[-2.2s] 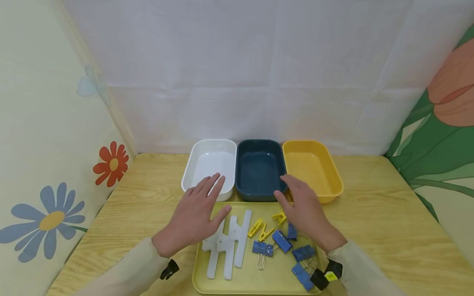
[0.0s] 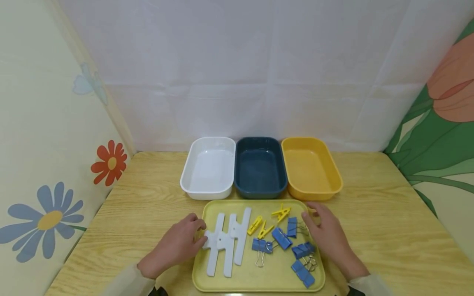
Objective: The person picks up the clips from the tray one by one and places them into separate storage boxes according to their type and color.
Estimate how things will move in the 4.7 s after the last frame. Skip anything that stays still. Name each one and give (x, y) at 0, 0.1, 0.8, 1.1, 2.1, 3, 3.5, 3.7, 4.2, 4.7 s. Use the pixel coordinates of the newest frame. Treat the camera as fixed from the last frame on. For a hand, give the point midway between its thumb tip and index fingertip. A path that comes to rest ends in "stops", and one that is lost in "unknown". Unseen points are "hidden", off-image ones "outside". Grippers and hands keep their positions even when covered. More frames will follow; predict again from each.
long white plastic bag clip: (214, 242) (214, 242) (212, 242) (210, 240) (205, 219) (210, 198) (214, 186) (215, 182) (218, 177) (219, 172)
left hand: (198, 235) (198, 237) (201, 235) (199, 232) (194, 209) (197, 189) (201, 179) (202, 175) (203, 169) (205, 164)
right hand: (297, 207) (296, 208) (297, 210) (300, 210) (301, 217) stops

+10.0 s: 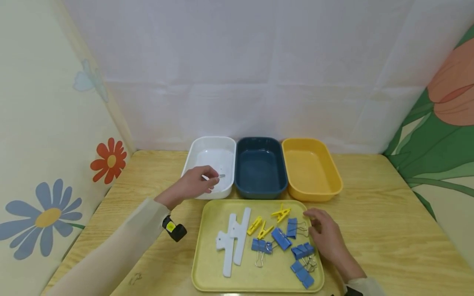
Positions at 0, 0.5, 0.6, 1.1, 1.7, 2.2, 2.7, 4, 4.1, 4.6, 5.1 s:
long white plastic bag clip: (228, 243) (228, 243) (228, 243) (228, 243) (228, 243) (228, 243) (228, 243) (227, 243) (226, 242) (221, 239) (219, 231)
left hand: (210, 180) (211, 189) (210, 191) (208, 202) (204, 213) (207, 223) (209, 233) (212, 234) (211, 234) (206, 229) (205, 221)

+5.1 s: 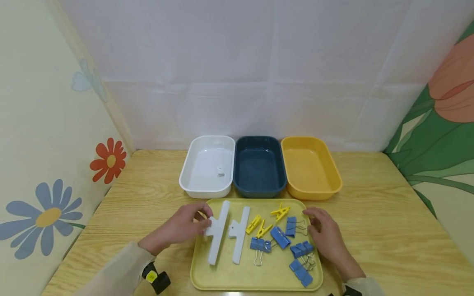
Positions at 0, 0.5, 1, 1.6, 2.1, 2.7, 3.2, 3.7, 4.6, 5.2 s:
long white plastic bag clip: (218, 230) (217, 222) (216, 213) (215, 202) (215, 192) (214, 183) (213, 176) (212, 170) stops
left hand: (203, 220) (202, 212) (200, 204) (199, 193) (198, 183) (199, 176) (198, 169) (197, 162) stops

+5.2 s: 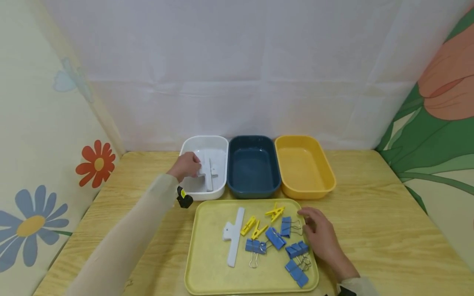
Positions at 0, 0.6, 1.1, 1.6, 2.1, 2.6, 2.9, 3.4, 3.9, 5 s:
left hand: (192, 166) (195, 166) (196, 165) (197, 165) (197, 162) (199, 166) (199, 171) (200, 182) (207, 193) (218, 221)

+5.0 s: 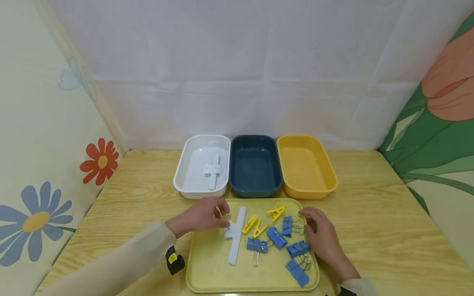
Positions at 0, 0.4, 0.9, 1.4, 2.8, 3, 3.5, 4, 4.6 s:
long white plastic bag clip: (236, 233) (236, 233) (236, 233) (234, 233) (224, 220) (223, 216) (219, 210) (215, 200) (209, 189)
left hand: (220, 220) (221, 226) (221, 227) (220, 225) (213, 210) (212, 206) (209, 199) (203, 190) (196, 180)

